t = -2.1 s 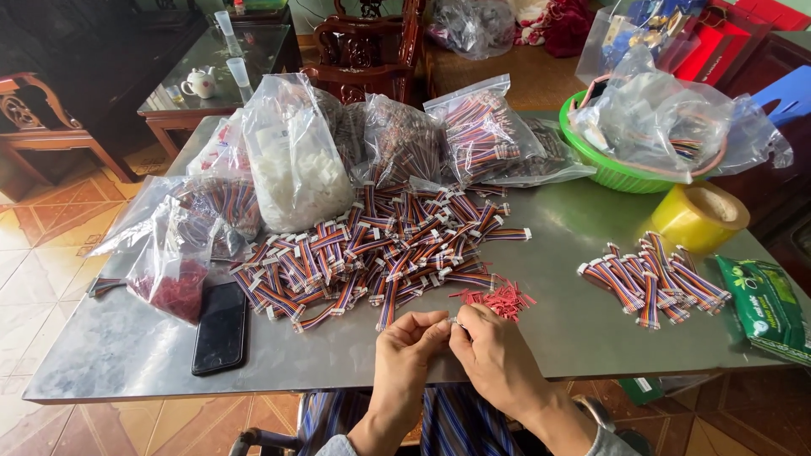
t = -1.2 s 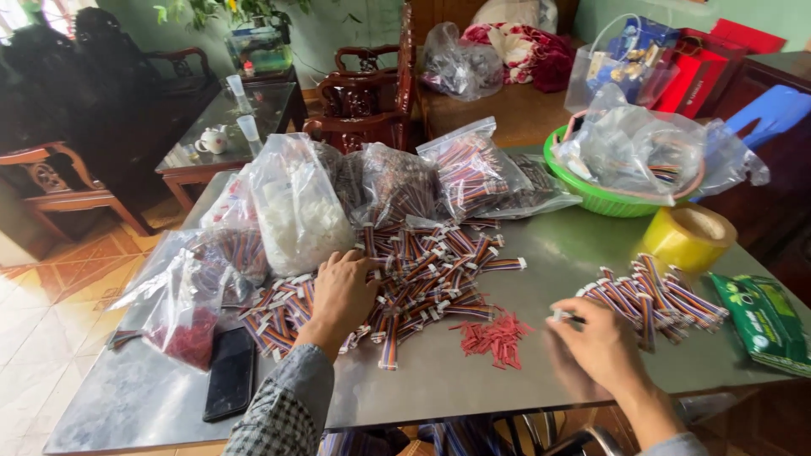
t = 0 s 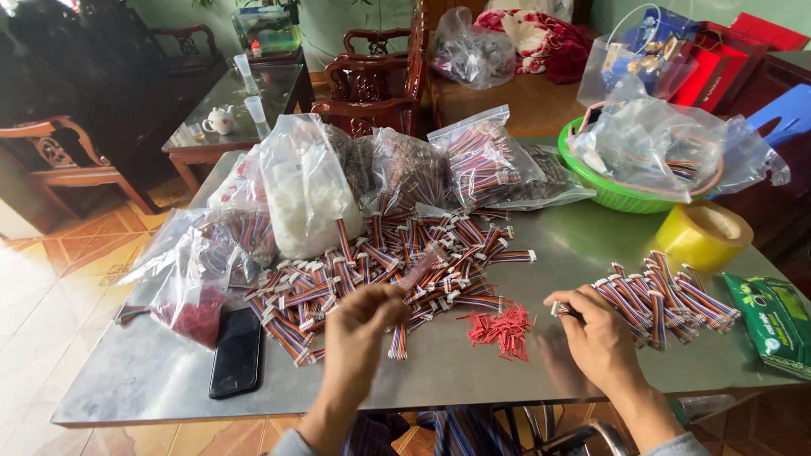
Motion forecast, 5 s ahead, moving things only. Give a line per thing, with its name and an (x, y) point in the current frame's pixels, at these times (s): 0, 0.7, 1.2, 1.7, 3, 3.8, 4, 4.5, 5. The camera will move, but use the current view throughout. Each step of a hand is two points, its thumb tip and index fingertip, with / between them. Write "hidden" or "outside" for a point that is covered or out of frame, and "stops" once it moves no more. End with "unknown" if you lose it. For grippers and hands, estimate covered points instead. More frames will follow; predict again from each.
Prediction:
black wire tool with white connector: (564, 310) (479, 365) (479, 351) hidden (545, 324) (579, 309) (558, 343) (475, 370) (480, 354)
striped ribbon cable with white plugs: (419, 271) (462, 346) (463, 348) (463, 345) hidden hidden hidden hidden hidden
striped ribbon cable with white plugs: hidden hidden hidden hidden hidden (401, 305) (445, 322) (461, 349) (463, 349)
striped ribbon cable with white plugs: (399, 338) (399, 338) (399, 338) (399, 338) (414, 331) stops
left hand: (401, 303)/(403, 295) (451, 347)/(454, 333) (455, 347)/(458, 340) (462, 348)/(462, 343) (412, 338)/(405, 321) (418, 303)/(418, 300) (425, 318)/(422, 309) (447, 350)/(451, 331) (448, 348)/(453, 339)
right hand: (565, 315)/(549, 306) (493, 358)/(464, 334) (475, 348)/(492, 367) (471, 346)/(480, 363) (558, 332)/(544, 321) (571, 310)/(555, 304) (525, 340)/(516, 324) (493, 361)/(463, 337) (473, 362)/(477, 365)

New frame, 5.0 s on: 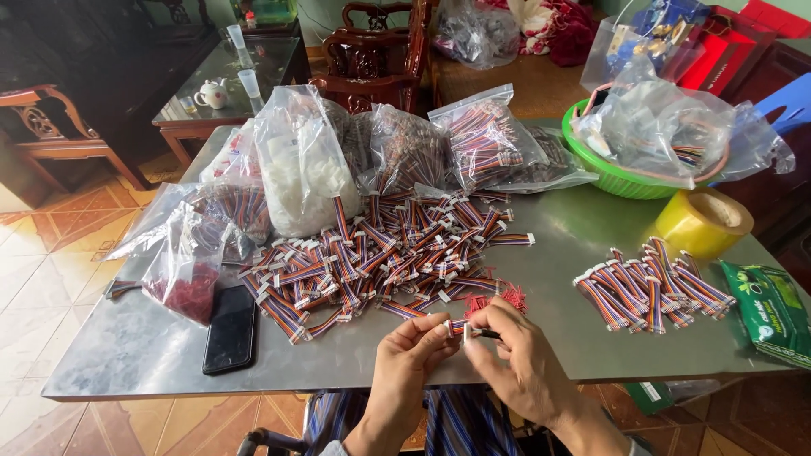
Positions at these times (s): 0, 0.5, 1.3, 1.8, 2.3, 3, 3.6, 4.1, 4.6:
black wire tool with white connector: (476, 333) (523, 315) (581, 293) (536, 294) (546, 290) (474, 344) (472, 330) (469, 326) hidden
striped ribbon cable with white plugs: (341, 217) (341, 217) (341, 217) (359, 217) (420, 279) (458, 326) (463, 329) (458, 325) (600, 297)
left hand: (445, 327)/(449, 318) (458, 334)/(459, 326) (343, 243)/(333, 231) (341, 216)/(334, 206) (390, 277)/(386, 267) (450, 326)/(451, 316) (455, 327)/(457, 319) (453, 324)/(453, 319) (280, 296)/(294, 273)
right hand: (469, 340)/(473, 343) (463, 334)/(474, 349) (573, 297)/(575, 285) (541, 298)/(519, 286) (550, 298)/(540, 290) (475, 339)/(456, 317) (476, 330)/(491, 346) (464, 337)/(472, 332) (608, 293)/(628, 268)

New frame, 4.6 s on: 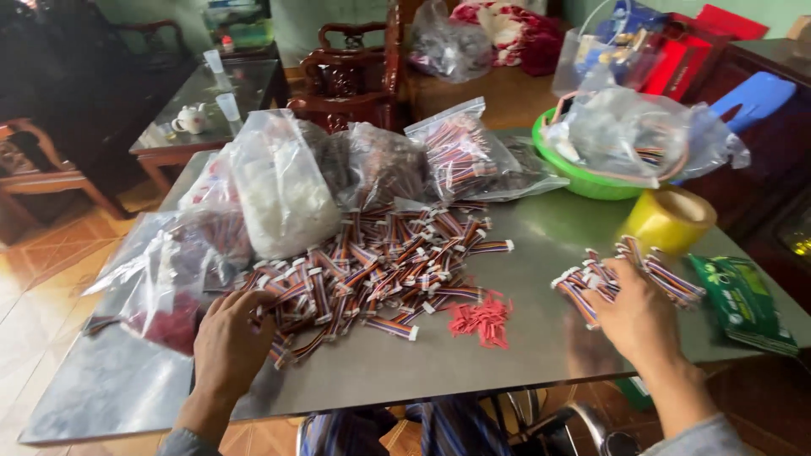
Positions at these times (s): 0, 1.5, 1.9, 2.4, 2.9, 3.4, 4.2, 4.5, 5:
black wire tool with white connector: hidden (449, 355) (448, 344) hidden hidden hidden (554, 316) (523, 316) (526, 307)
striped ribbon cable with white plugs: hidden (435, 339) (433, 341) (440, 340) (531, 313) (590, 268) hidden hidden hidden
striped ribbon cable with white plugs: hidden hidden hidden hidden hidden hidden (272, 279) (328, 296) (424, 317)
left hand: (264, 322)/(277, 297) (428, 340)/(429, 330) (426, 340)/(427, 333) (438, 344)/(435, 337) (397, 371)/(391, 337) (240, 352)/(244, 337) (267, 286)/(272, 280) (300, 319)/(304, 312) (406, 342)/(403, 331)
right hand: (587, 294)/(603, 268) (456, 351)/(433, 330) (436, 360)/(437, 348) (446, 342)/(464, 359) (529, 332)/(535, 332) (588, 284)/(606, 254) (537, 321)/(532, 311) (524, 316)/(509, 311) (524, 312)/(521, 313)

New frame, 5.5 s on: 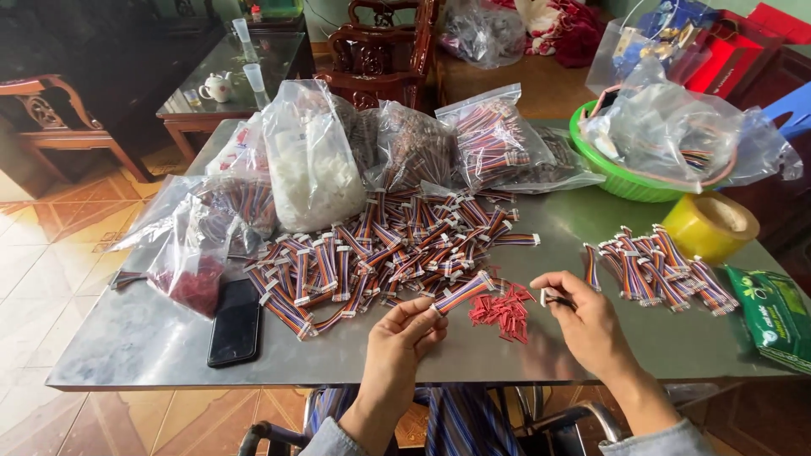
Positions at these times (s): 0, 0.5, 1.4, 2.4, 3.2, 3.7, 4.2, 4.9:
black wire tool with white connector: (551, 298) (483, 344) (471, 327) (473, 337) (470, 339) (473, 340) (472, 342) (499, 329)
striped ribbon cable with white plugs: (461, 294) (465, 316) (459, 326) (464, 324) (459, 329) (466, 327) (460, 329) (459, 313)
left hand: (433, 312)/(431, 303) (448, 318)/(449, 309) (451, 324)/(453, 318) (448, 321)/(451, 320) (452, 324)/(453, 327) (452, 325)/(453, 326) (452, 325)/(453, 326) (437, 314)/(441, 310)
right hand: (556, 305)/(534, 289) (478, 326)/(471, 301) (470, 328)/(488, 346) (461, 333)/(461, 322) (471, 338)/(465, 337) (460, 337)/(460, 327) (476, 338)/(471, 338) (495, 331)/(475, 316)

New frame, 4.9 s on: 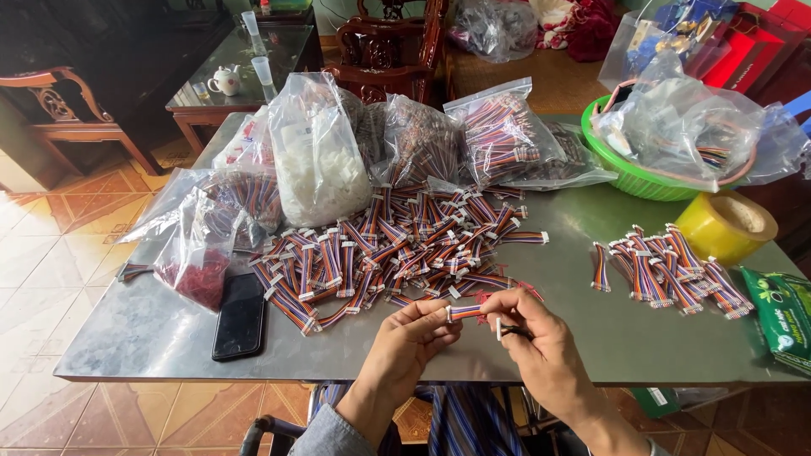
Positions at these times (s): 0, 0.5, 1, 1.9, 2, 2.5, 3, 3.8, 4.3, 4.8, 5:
black wire tool with white connector: (507, 329) (506, 336) (478, 342) (472, 327) (472, 326) (482, 334) (644, 292) (556, 297) (536, 306) (577, 289) (575, 306)
striped ribbon cable with white plugs: (466, 312) (466, 314) (465, 319) (461, 324) (463, 326) (456, 328) (621, 280) hidden hidden hidden hidden
striped ribbon cable with white plugs: hidden hidden hidden hidden hidden hidden hidden (389, 225) (461, 297) (457, 291) (470, 301)
left hand: (444, 312)/(448, 308) (446, 314)/(451, 309) (455, 319)/(456, 313) (452, 319)/(453, 314) (456, 323)/(457, 318) (438, 329)/(435, 320) (321, 258)/(300, 236) (391, 266)/(393, 259) (438, 316)/(438, 311) (434, 312)/(429, 303) (441, 315)/(440, 305)
right hand: (503, 331)/(482, 315) (474, 336)/(473, 315) (476, 327)/(466, 307) (474, 326)/(491, 348) (474, 325)/(493, 347) (461, 357)/(474, 297) (616, 298)/(634, 282) (565, 300)/(548, 279) (523, 312)/(513, 313) (565, 292)/(553, 293) (532, 307)/(523, 298)

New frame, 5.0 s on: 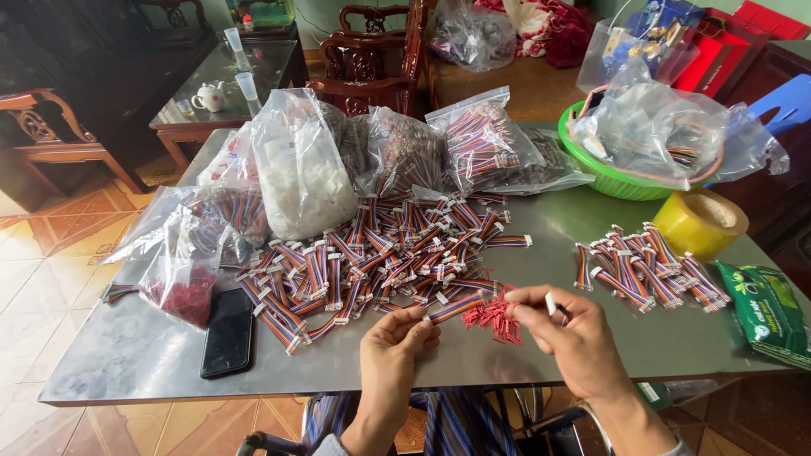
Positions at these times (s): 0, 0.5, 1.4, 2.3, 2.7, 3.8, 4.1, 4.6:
black wire tool with white connector: (556, 308) (474, 350) (462, 336) (533, 335) (544, 318) (515, 348) (532, 323) (504, 331)
striped ribbon cable with white plugs: (456, 308) (455, 329) (452, 336) (521, 319) hidden hidden hidden hidden
striped ribbon cable with white plugs: (390, 308) (390, 308) (390, 308) (390, 308) (416, 317) (454, 296) (455, 292) (465, 313)
left hand: (428, 323)/(427, 313) (443, 330)/(445, 321) (445, 335)/(446, 328) (434, 350)/(441, 330) (421, 321)/(420, 309) (423, 320)/(423, 308) (430, 316)/(429, 305) (447, 322)/(446, 311)
right hand: (515, 311)/(507, 302) (470, 340)/(457, 317) (465, 335)/(488, 354) (529, 339)/(534, 340) (533, 325)/(527, 310) (527, 350)/(521, 345) (526, 325)/(511, 305) (483, 327)/(471, 311)

